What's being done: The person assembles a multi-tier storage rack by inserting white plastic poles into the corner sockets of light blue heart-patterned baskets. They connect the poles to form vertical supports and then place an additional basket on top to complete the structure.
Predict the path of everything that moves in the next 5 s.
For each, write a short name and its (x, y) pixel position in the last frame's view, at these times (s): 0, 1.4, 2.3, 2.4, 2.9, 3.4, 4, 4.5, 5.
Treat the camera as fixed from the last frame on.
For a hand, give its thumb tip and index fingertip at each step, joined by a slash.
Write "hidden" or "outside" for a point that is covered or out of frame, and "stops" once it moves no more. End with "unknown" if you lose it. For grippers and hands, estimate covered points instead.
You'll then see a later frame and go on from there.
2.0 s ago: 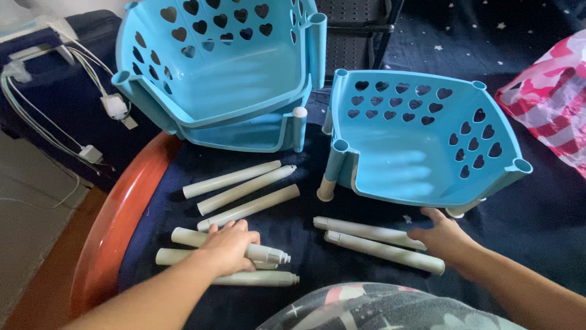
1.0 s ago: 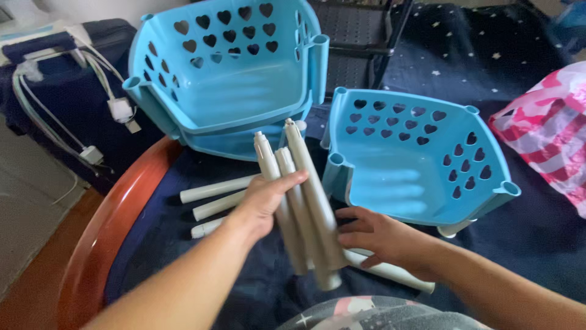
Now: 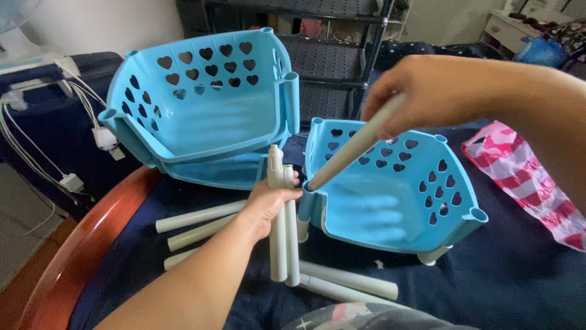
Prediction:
white plastic pole: (355, 145) (319, 135) (318, 141) (323, 141) (319, 135) (313, 133) (318, 135) (313, 143) (316, 133)
white plastic pole: (277, 213) (253, 229) stops
white plastic pole: (291, 226) (283, 256) stops
light blue heart-patterned basket: (386, 188) (386, 188) (374, 182) (378, 183) (379, 183) (378, 180) (380, 185) (385, 179) (380, 182)
left hand: (300, 192)/(297, 177) (310, 200)/(286, 162) (320, 201)/(320, 179) (321, 201)/(319, 179) (320, 199)/(320, 174) (316, 200)/(318, 180) (318, 201)/(305, 171) (317, 201)/(302, 177) (330, 145)/(320, 136)
right hand: (380, 134)/(371, 117) (317, 89)/(314, 87) (306, 99)/(314, 110) (312, 95)/(317, 108) (317, 117)/(314, 100) (315, 123)/(302, 95) (309, 124)/(312, 103) (294, 105)/(306, 115) (290, 120)/(300, 123)

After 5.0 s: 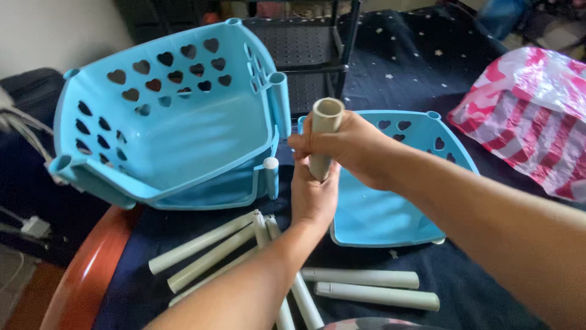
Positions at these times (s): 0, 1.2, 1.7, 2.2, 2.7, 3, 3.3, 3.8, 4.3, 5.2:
white plastic pole: (322, 148) (324, 160) (330, 155) (329, 162) (339, 156) stops
white plastic pole: (212, 257) (212, 257) (212, 257) (212, 257) (212, 257) (212, 257) (221, 258) (282, 316) (575, 244) outside
white plastic pole: (211, 278) (211, 278) (211, 278) (211, 278) (211, 278) (211, 278) (222, 277) outside outside (563, 207)
left hand: (338, 158)/(324, 147) (348, 188)/(335, 177) (358, 154)/(354, 150) (354, 191)/(341, 179) (252, 217)/(257, 205) (231, 292)/(221, 247) (219, 297)/(208, 270) (288, 316)/(280, 275) (585, 262)/(527, 231) (512, 219)/(489, 193)
right hand: (295, 143)/(306, 143) (312, 130)/(307, 123) (306, 125)/(321, 126) (329, 127)/(303, 127) (357, 117)/(365, 57) (390, 217)/(385, 206) (354, 301)/(350, 289) outside/(373, 315) (555, 304)/(516, 279) outside

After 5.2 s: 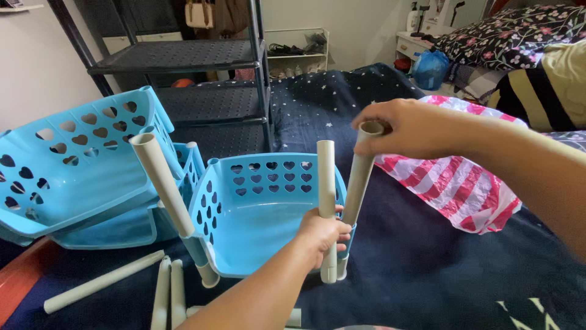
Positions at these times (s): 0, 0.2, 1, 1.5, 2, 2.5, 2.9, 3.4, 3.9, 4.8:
left hand: (349, 229)/(342, 208) (349, 232)/(345, 211) (347, 228)/(340, 221) (336, 232)/(337, 220) (341, 234)/(338, 223) stops
right hand: (356, 153)/(360, 136) (362, 154)/(355, 128) (366, 168)/(352, 144) (355, 169)/(374, 149) (358, 178)/(361, 156) (363, 191)/(363, 171) (356, 190)/(365, 173) (360, 190)/(354, 178) (353, 191)/(361, 173) (349, 196)/(361, 176)

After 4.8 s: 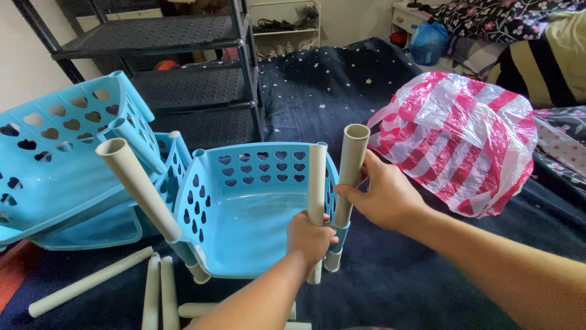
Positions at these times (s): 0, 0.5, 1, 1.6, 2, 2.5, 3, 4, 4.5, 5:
white plastic pole: (350, 176) (350, 175) (347, 173) (349, 175) (349, 176) (347, 174) (337, 178) (341, 193) (352, 192) (346, 194)
white plastic pole: (316, 213) (313, 214) (313, 212) (315, 212) (314, 214) (314, 213) (306, 220) (300, 225) (327, 206) (335, 206)
left hand: (331, 229)/(327, 220) (331, 227)/(325, 218) (330, 226)/(325, 217) (332, 228)/(326, 219) (332, 229)/(326, 220) (331, 228)/(325, 219) (323, 239)/(318, 227) (320, 240)/(307, 222) (347, 257)/(337, 198) (344, 258)/(347, 219)
right hand: (338, 193)/(351, 170) (344, 191)/(346, 174) (333, 187)/(350, 170) (341, 190)/(352, 177) (333, 191)/(345, 168) (335, 186)/(351, 169) (322, 190)/(341, 169) (333, 145)/(325, 146) (330, 120)/(357, 142) (337, 112)/(354, 138)

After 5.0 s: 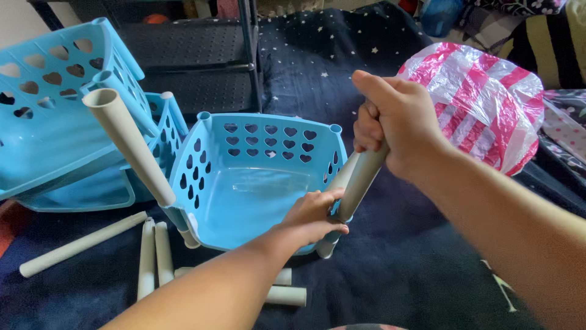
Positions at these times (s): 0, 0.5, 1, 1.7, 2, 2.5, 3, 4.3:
white plastic pole: (365, 170) (367, 168) (359, 176) (363, 163) (360, 165) (371, 155) stops
white plastic pole: (341, 181) (340, 179) (334, 188) (336, 182) (335, 183) (304, 161) (202, 217) (211, 239)
white plastic pole: (83, 244) (83, 244) (83, 244) (83, 244) (83, 244) (83, 244) (83, 244) (87, 259)
light blue heart-patterned basket: (256, 185) (256, 184) (256, 187) (256, 186) (258, 185) (268, 182) stops
left hand: (347, 233)/(352, 195) (349, 230)/(346, 195) (347, 233)/(348, 204) (348, 228)/(349, 201) (345, 229)/(345, 201) (310, 147)/(315, 143) (181, 218)/(210, 222) (114, 250)/(143, 224)
right hand: (359, 76)/(375, 107) (347, 91)/(356, 102) (336, 106)/(332, 113) (351, 122)/(334, 93) (347, 138)/(345, 128) (420, 79)/(407, 59) (201, 241)/(190, 208) (217, 207)/(231, 194)

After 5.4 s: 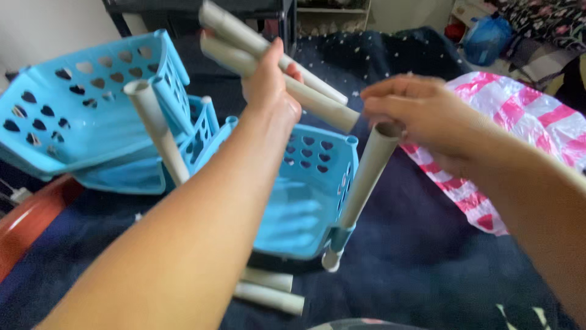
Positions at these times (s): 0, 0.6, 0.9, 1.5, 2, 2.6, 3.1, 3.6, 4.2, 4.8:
white plastic pole: (279, 82) (376, 88) (377, 93) (375, 96) (367, 98) (368, 94) (372, 95) (344, 75) (240, 85) (224, 64)
white plastic pole: (273, 53) (250, 78) (283, 128) (295, 126) (295, 128) (297, 131) (298, 132) (272, 117) (143, 44) (212, 79)
left hand: (278, 39)/(271, 52) (261, 67)/(255, 74) (298, 127)/(291, 120) (292, 143)/(291, 135) (290, 145)/(288, 132) (289, 149)/(289, 140) (289, 150)/(289, 144) (284, 124)/(283, 115) (157, 21)/(168, 28) (228, 83)/(234, 90)
right hand: (366, 104)/(360, 97) (434, 58)/(427, 70) (390, 76)/(406, 74) (383, 65)/(399, 61) (375, 77)/(377, 62) (361, 73)/(378, 38) (372, 62)/(392, 53) (348, 43)/(366, 35) (247, 63)/(240, 44) (219, 42)/(218, 29)

